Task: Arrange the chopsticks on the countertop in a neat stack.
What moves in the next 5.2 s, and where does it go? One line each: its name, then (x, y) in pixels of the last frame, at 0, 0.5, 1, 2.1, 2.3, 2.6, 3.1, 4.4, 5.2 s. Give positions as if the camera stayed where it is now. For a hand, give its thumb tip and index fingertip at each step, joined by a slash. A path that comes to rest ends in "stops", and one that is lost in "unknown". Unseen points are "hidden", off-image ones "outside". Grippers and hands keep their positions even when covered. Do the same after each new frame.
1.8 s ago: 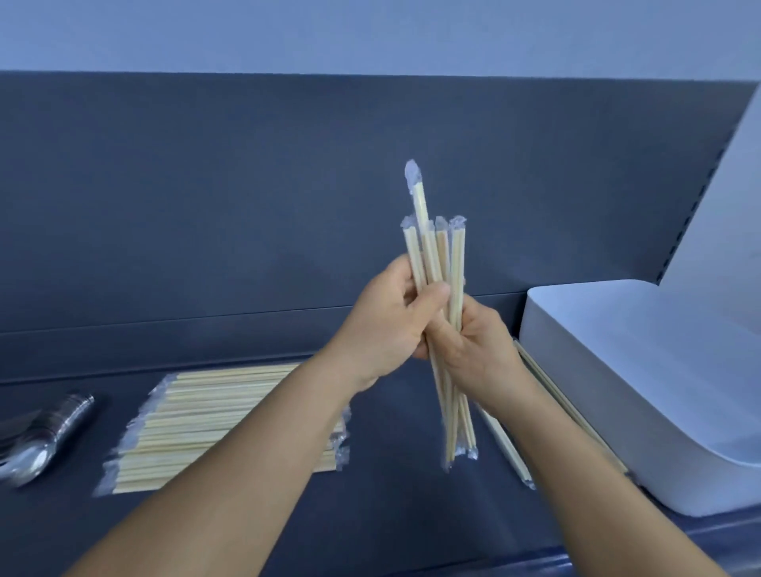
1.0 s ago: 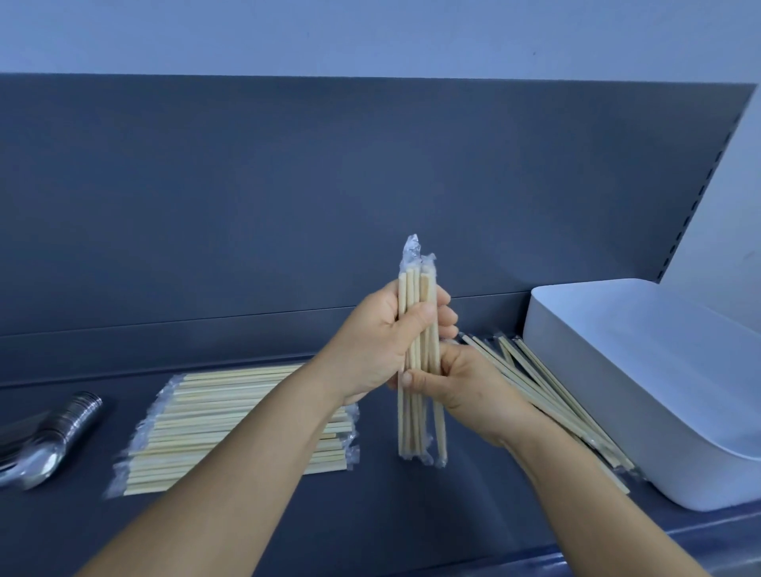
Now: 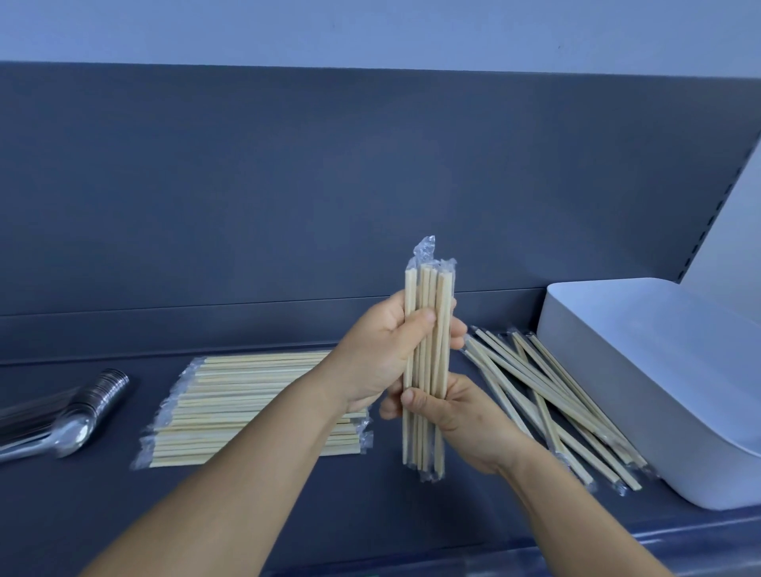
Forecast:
bundle of wrapped chopsticks: (427, 363) (335, 339) (258, 396) hidden hidden hidden hidden hidden hidden
bundle of wrapped chopsticks: hidden hidden hidden hidden hidden hidden hidden (493, 423) (467, 333)
left hand: (429, 306)/(451, 304) (297, 287)/(270, 246) (203, 405)/(257, 367) (247, 453)/(248, 391) (235, 453)/(198, 381) (224, 457)/(187, 395) (252, 445)/(227, 379) (461, 408)/(461, 363) (477, 295)/(489, 287)
right hand: (402, 390)/(387, 388) (347, 380)/(341, 385) (274, 393)/(279, 400) (263, 452)/(278, 385) (278, 460)/(325, 365) (288, 461)/(353, 375) (293, 449)/(349, 373) (474, 396)/(479, 380) (439, 331)/(425, 341)

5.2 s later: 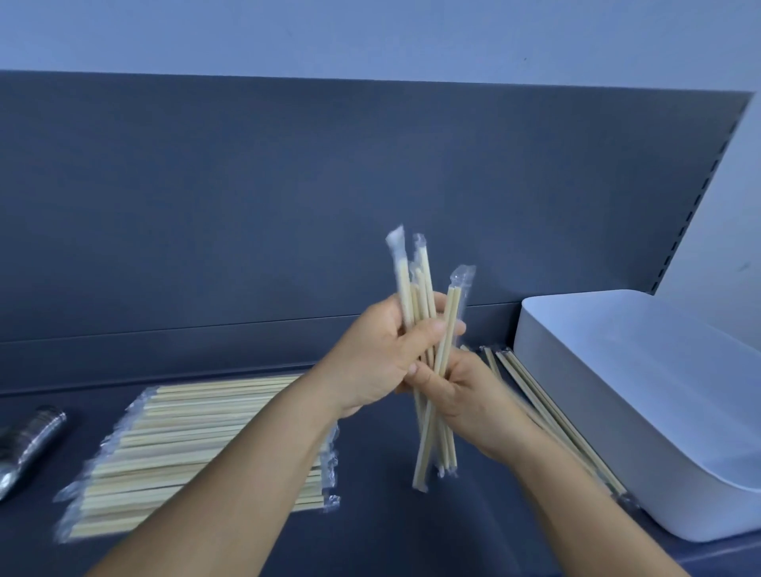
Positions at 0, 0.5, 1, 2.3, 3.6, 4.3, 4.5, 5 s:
bundle of wrapped chopsticks: (432, 360) (418, 378) (383, 379) (235, 425) hidden hidden hidden hidden
bundle of wrapped chopsticks: (559, 422) (559, 422) (559, 422) (559, 422) (559, 422) (559, 422) (528, 413) (488, 423)
left hand: (440, 320)/(454, 310) (468, 287)/(446, 324) (412, 273)/(409, 300) (199, 425)/(211, 419) (189, 480)/(196, 417) (446, 457)/(439, 402) (481, 453)/(471, 405) (472, 452)/(468, 408)
right hand: (401, 360)/(389, 368) (391, 405)/(390, 384) (371, 405)/(371, 434) (278, 422)/(275, 417) (231, 472)/(270, 408) (461, 439)/(491, 386) (494, 435)/(533, 389) (494, 434)/(500, 416)

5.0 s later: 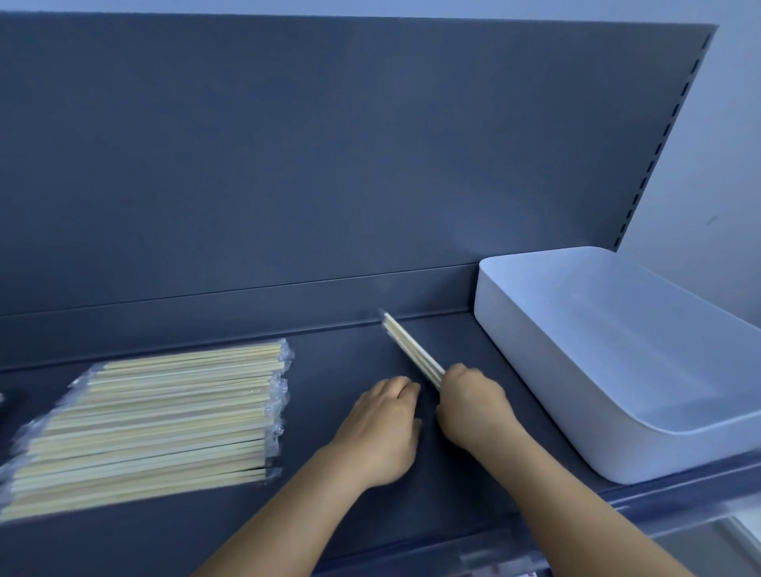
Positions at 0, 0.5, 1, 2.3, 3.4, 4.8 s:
bundle of wrapped chopsticks: (446, 383) (418, 298) (392, 340) (166, 410) hidden hidden
large stack of wrapped chopsticks: (160, 422) (160, 422) (160, 422) (160, 422) (133, 430) (145, 433)
left hand: (420, 410)/(419, 369) (416, 276)/(426, 266) (402, 300)/(414, 278) (67, 433)/(122, 397) (118, 478)/(119, 401) (98, 469)/(56, 410)
right hand: (446, 393)/(453, 375) (391, 308)/(387, 324) (355, 354)/(349, 373) (185, 409)/(172, 416) (147, 481)/(162, 409) (174, 473)/(256, 383)

